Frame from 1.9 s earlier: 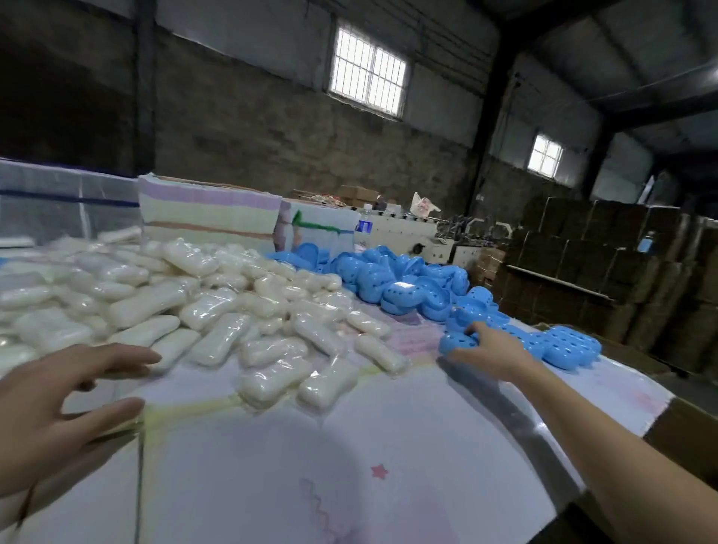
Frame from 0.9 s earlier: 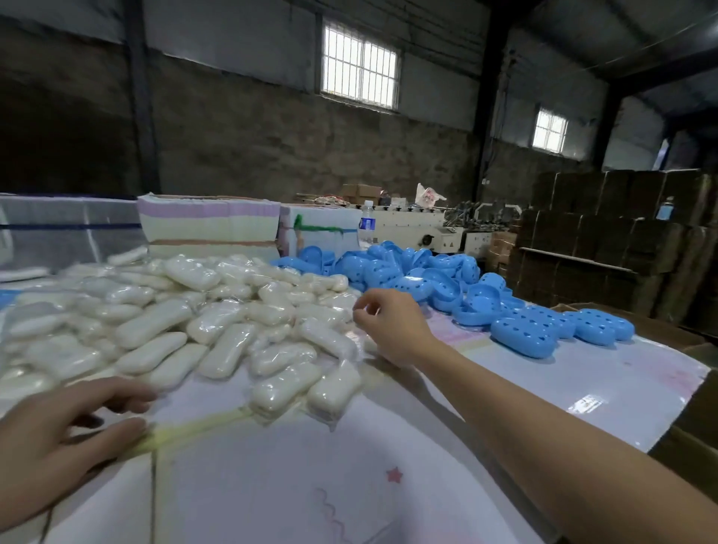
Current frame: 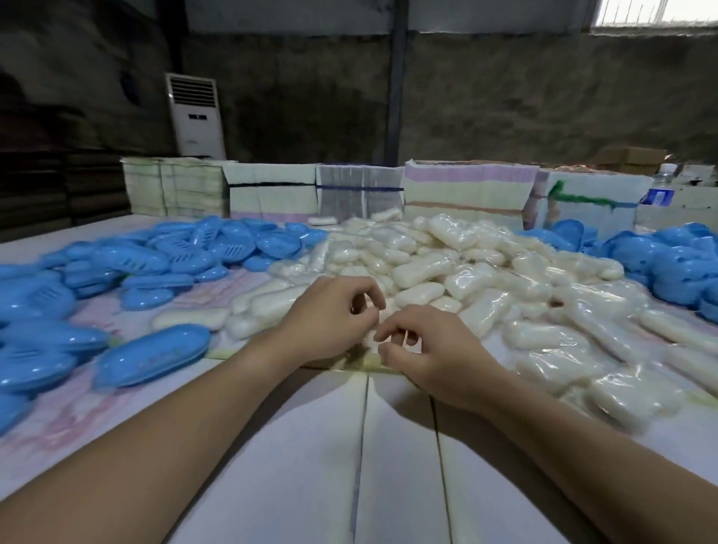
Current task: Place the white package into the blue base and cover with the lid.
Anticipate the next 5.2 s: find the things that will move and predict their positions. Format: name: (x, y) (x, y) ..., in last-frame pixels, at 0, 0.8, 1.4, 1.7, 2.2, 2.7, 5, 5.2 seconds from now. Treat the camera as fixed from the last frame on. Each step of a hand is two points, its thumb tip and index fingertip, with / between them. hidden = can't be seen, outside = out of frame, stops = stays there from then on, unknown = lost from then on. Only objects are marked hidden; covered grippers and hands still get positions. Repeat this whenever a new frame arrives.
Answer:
blue slotted soap case base: (151, 354) (173, 347) (438, 360) (426, 356) (425, 350) (426, 347) hidden (439, 363)
white wrapped soap bar: (485, 313) (485, 313) (485, 313) (485, 313) (466, 317) (456, 300) hidden (405, 350)
left hand: (374, 310)/(385, 313) (207, 364)/(213, 313) (446, 390)/(456, 322) (422, 379)/(426, 316) (430, 375)/(425, 314) (432, 378)/(421, 303) unknown
right hand: (381, 348)/(372, 346) (371, 356)/(359, 350) (504, 270)/(494, 258) (485, 321)/(466, 288) (470, 322)/(456, 289) (468, 267)/(474, 253) outside (715, 285)/(717, 270)

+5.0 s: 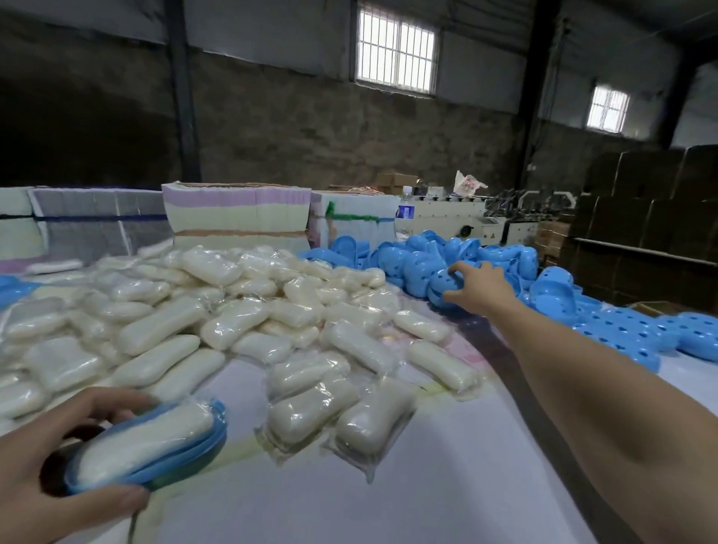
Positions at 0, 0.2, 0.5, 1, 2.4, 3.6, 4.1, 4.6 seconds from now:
blue slotted soap case base: hidden (160, 463) (150, 473) (21, 537) (4, 508) (604, 375) (638, 376) (674, 378)
white wrapped soap bar: hidden (148, 442) (140, 449) (59, 480) hidden hidden hidden hidden
blue lid with heart holes: (445, 288) (453, 303) (393, 261) outside outside (597, 358) (633, 358) (677, 359)
right hand: (446, 294)/(452, 275) (434, 282)/(436, 268) (386, 275)/(392, 251) (173, 432)/(152, 359) (156, 445)/(144, 386) (568, 368)/(597, 344) (587, 344)/(595, 323) (338, 318)/(334, 322)

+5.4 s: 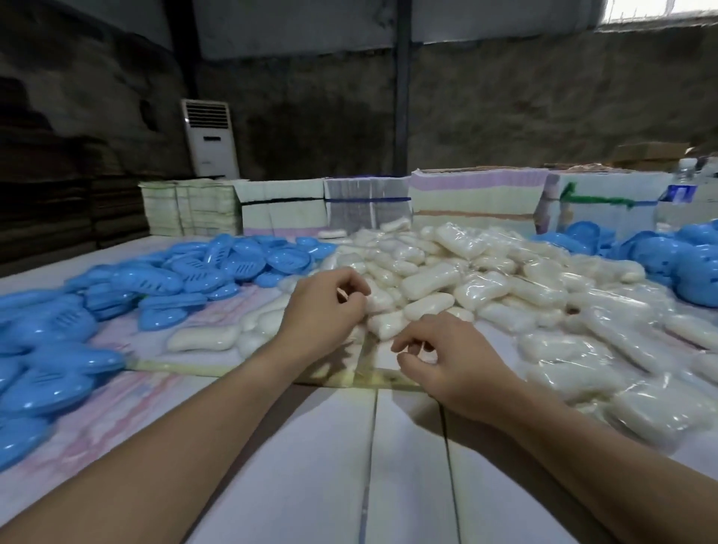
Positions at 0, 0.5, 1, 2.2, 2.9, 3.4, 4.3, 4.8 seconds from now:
blue slotted soap case base: hidden hidden (233, 297) (444, 367) (448, 373) (449, 365) (452, 363) (447, 375)
white wrapped soap bar: (623, 340) (623, 340) (623, 340) (623, 340) hidden hidden (479, 315) (446, 358)
left hand: (358, 295)/(371, 299) (208, 290)/(169, 262) (249, 306)/(234, 281) (451, 388)/(448, 378) (449, 399)/(439, 348) (446, 390)/(439, 334) (447, 393)/(437, 326) (444, 392)/(435, 330)
right hand: (401, 356)/(389, 354) (352, 388)/(335, 369) (356, 400)/(336, 382) (477, 283)/(459, 279) (523, 295)/(527, 288) (572, 316)/(594, 311) (507, 284)/(495, 271) (484, 332)/(458, 327)

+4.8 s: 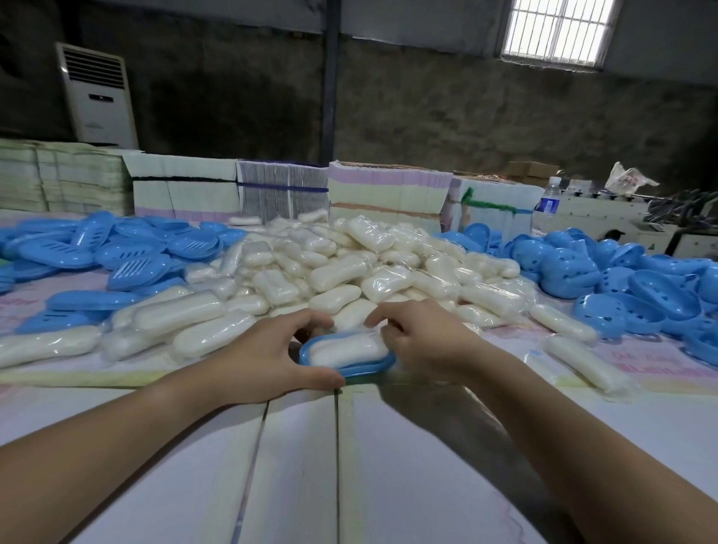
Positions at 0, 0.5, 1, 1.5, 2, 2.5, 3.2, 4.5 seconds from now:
blue lid with heart holes: (599, 315) (599, 315) (599, 315) (599, 315) (616, 311) (630, 307) (378, 295) (340, 352)
left hand: (343, 384)/(340, 322) (338, 384)/(341, 326) (333, 383)/(341, 317) (324, 384)/(327, 324) (320, 386)/(326, 331) (325, 385)/(329, 329) (336, 383)/(340, 312) (334, 384)/(340, 322)
right hand: (386, 324)/(362, 319) (379, 330)/(374, 335) (514, 264)/(506, 259) (600, 333)/(573, 310) (599, 328)/(607, 301) (601, 330)/(633, 320) (377, 310)/(371, 272) (367, 371)/(349, 323)

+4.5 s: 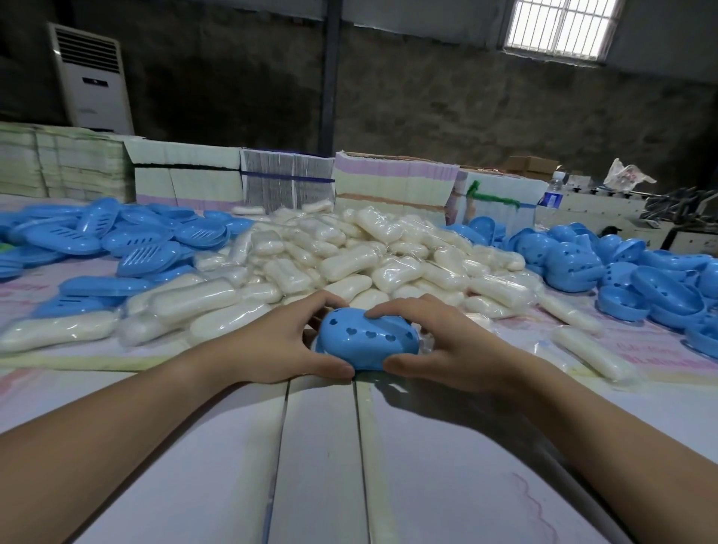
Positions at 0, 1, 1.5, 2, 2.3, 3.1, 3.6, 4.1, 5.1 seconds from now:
blue slotted soap case base: (365, 365) (359, 364) (359, 361) (366, 346) (368, 344) (369, 342) (369, 314) (366, 331) (363, 325)
blue lid with heart holes: (368, 338) (355, 342) (353, 340) (363, 328) (365, 325) (367, 324) (377, 302) (374, 316) (370, 314)
left hand: (351, 370)/(355, 311) (335, 373)/(350, 307) (337, 370)/(351, 308) (348, 348)/(360, 308) (343, 351)/(352, 305) (349, 352)/(359, 305) (357, 316)/(352, 287) (357, 319)/(365, 292) (353, 302)/(348, 289)
right hand: (385, 358)/(366, 312) (373, 358)/(347, 317) (371, 350)/(345, 316) (372, 357)/(359, 303) (375, 356)/(363, 307) (377, 356)/(363, 310) (369, 332)/(368, 276) (371, 327)/(363, 273) (370, 312)/(368, 266)

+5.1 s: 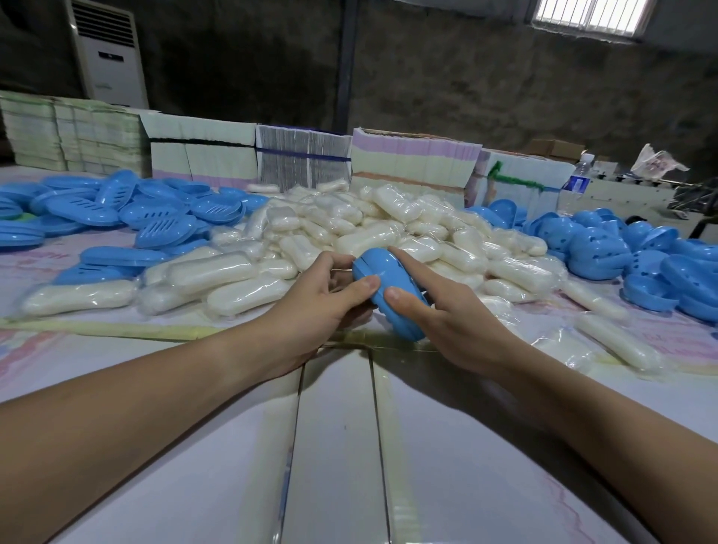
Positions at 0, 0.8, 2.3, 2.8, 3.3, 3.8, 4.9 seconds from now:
blue slotted soap case base: (381, 303) (388, 283) hidden hidden outside hidden hidden
blue lid with heart holes: (394, 287) (394, 266) hidden hidden outside hidden hidden
left hand: (372, 279)/(366, 267) (378, 281)/(366, 237) unknown
right hand: (390, 288)/(388, 243) (404, 302)/(399, 257) unknown

